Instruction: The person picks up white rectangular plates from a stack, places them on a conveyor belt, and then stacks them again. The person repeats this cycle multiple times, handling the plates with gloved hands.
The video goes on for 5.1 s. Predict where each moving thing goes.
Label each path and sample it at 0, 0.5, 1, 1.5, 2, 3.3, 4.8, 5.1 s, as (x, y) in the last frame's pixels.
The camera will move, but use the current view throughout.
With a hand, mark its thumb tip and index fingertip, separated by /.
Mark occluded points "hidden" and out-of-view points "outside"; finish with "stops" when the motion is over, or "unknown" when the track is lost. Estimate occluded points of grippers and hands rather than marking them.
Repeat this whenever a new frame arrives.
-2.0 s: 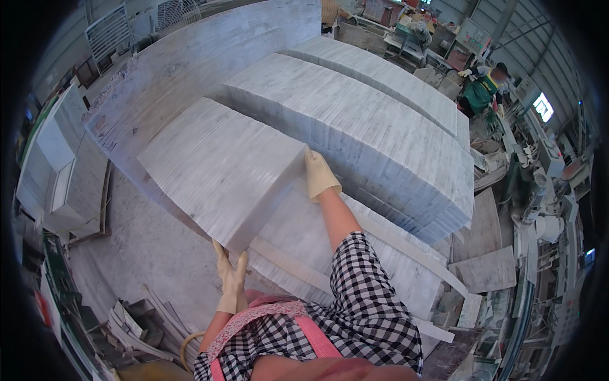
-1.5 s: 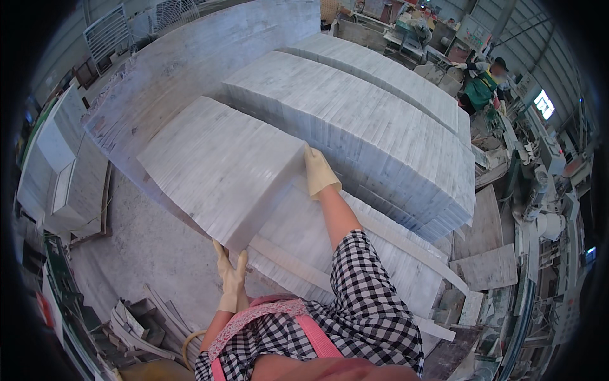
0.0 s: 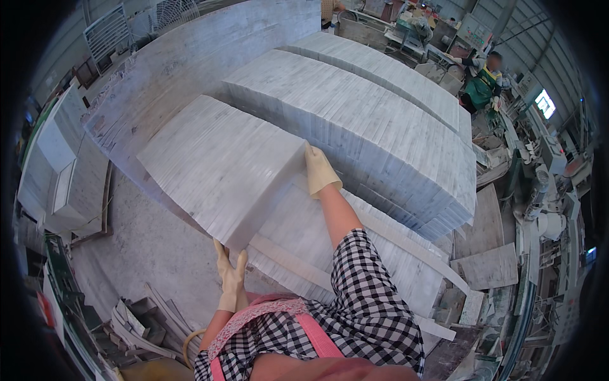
right hand: (308, 159)/(307, 142) (306, 143)/(304, 148) (303, 165)/(304, 141) (327, 206)/(322, 197) (430, 338)/(423, 324) outside (469, 312)/(463, 309) (459, 288)/(452, 288)

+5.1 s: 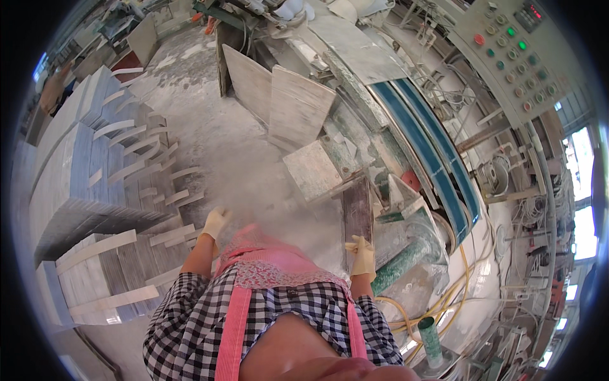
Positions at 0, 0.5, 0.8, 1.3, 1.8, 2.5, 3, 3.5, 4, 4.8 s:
left hand: (229, 212)/(228, 212) (226, 161)/(225, 162) (231, 132)/(231, 137) (273, 87)/(272, 88) outside outside outside/(187, 2) outside/(185, 8) outside/(189, 8) (313, 45)/(316, 40)
right hand: (361, 237)/(354, 237) (350, 225)/(344, 232) (347, 191)/(341, 200) (347, 206)/(346, 212) (394, 170)/(399, 178) (427, 133)/(439, 137) (423, 135)/(436, 137) (424, 138)/(435, 144) (420, 137)/(434, 141) (411, 114)/(417, 117)

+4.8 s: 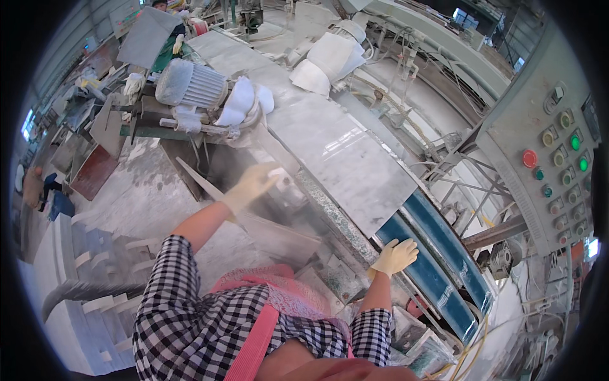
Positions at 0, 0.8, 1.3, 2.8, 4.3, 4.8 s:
bundle of white rectangular plates: hidden (392, 218) (396, 229) (396, 219) (378, 201) (380, 203)
left hand: (276, 178)/(278, 166) (338, 176)/(338, 159) (340, 183)/(338, 166) (377, 199)/(384, 186) (354, 198)/(364, 175) (360, 189)/(369, 171)
right hand: (399, 242)/(406, 244) (402, 222)/(412, 220) (404, 210)/(413, 218) (388, 234)/(398, 228) (361, 231)/(384, 218) (368, 226)/(388, 213)

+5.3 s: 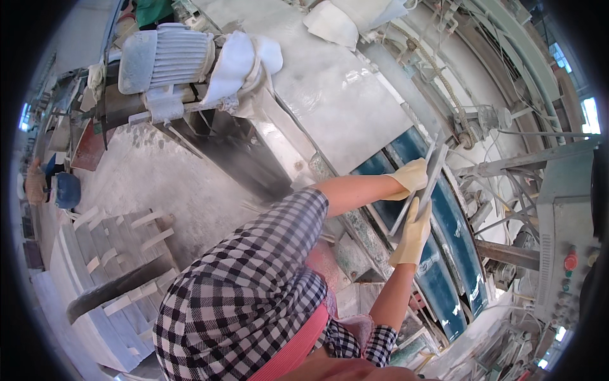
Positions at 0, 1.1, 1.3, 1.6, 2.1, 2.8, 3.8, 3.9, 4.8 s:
bundle of white rectangular plates: (428, 189) (428, 193) (427, 192) (426, 192) (427, 192) (422, 202) (403, 208) (403, 207) (401, 216)
white rectangular plate: (373, 144) (408, 181) hidden hidden hidden hidden hidden hidden hidden
left hand: (425, 176)/(425, 173) (417, 165)/(412, 160) (423, 180)/(421, 179) (361, 120)/(360, 93) (374, 104)/(369, 100) (440, 167)/(458, 170) (363, 181)/(379, 144) (370, 185)/(382, 147) (361, 188)/(382, 161)
right hand: (414, 200)/(431, 197) (417, 204)/(437, 204) (415, 206)/(436, 207) (415, 209)/(437, 208) (413, 208)/(434, 209) (404, 217)/(437, 214) (422, 255)/(437, 239) (421, 259)/(426, 236) (409, 254)/(435, 244)

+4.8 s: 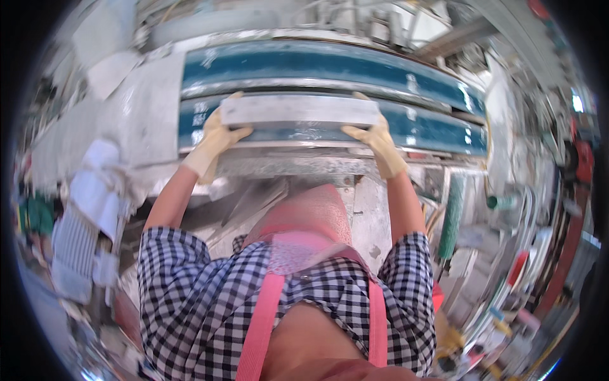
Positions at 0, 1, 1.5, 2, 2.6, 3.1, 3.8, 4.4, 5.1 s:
bundle of white rectangular plates: (300, 110) (402, 264) (424, 349) (426, 376) outside outside outside outside outside
left hand: (249, 130)/(239, 96) (374, 253)/(379, 231) (435, 330)/(434, 315) (441, 363)/(436, 359) outside outside outside outside outside
right hand: (343, 128)/(357, 94) (416, 280)/(408, 271) (417, 370)/(413, 364) outside outside outside outside outside outside

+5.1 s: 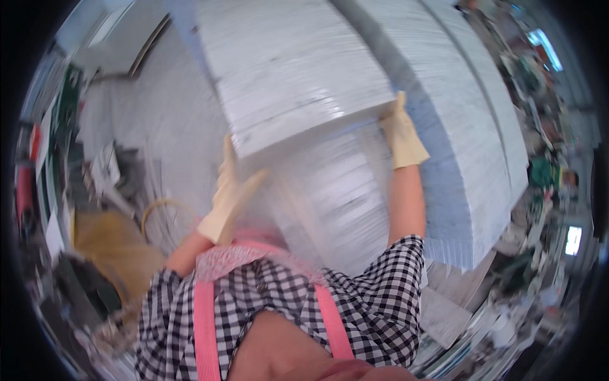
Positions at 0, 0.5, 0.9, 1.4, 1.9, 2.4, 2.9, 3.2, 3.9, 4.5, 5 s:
bundle of white rectangular plates: (317, 126) (321, 121) (323, 113) (322, 109) (322, 109) (322, 109) hidden hidden hidden hidden hidden
left hand: (271, 167)/(238, 130) (283, 157)/(239, 129) (270, 143)/(262, 90) (266, 130)/(257, 89) (276, 138)/(266, 89) (221, 119)/(211, 99) (178, 153)/(177, 157) (200, 118)/(201, 120) (234, 57)/(231, 66) (233, 106)/(227, 109) (276, 165)/(270, 166)
right hand: (395, 95)/(388, 103) (403, 90)/(384, 96) (400, 90)/(383, 92) (396, 92)/(377, 95) (398, 88)/(375, 91) (438, 121)/(435, 114) (457, 145)/(469, 137) (466, 163)/(478, 155) (449, 139)/(466, 136) (449, 196)/(465, 195) (302, 320)/(309, 321)

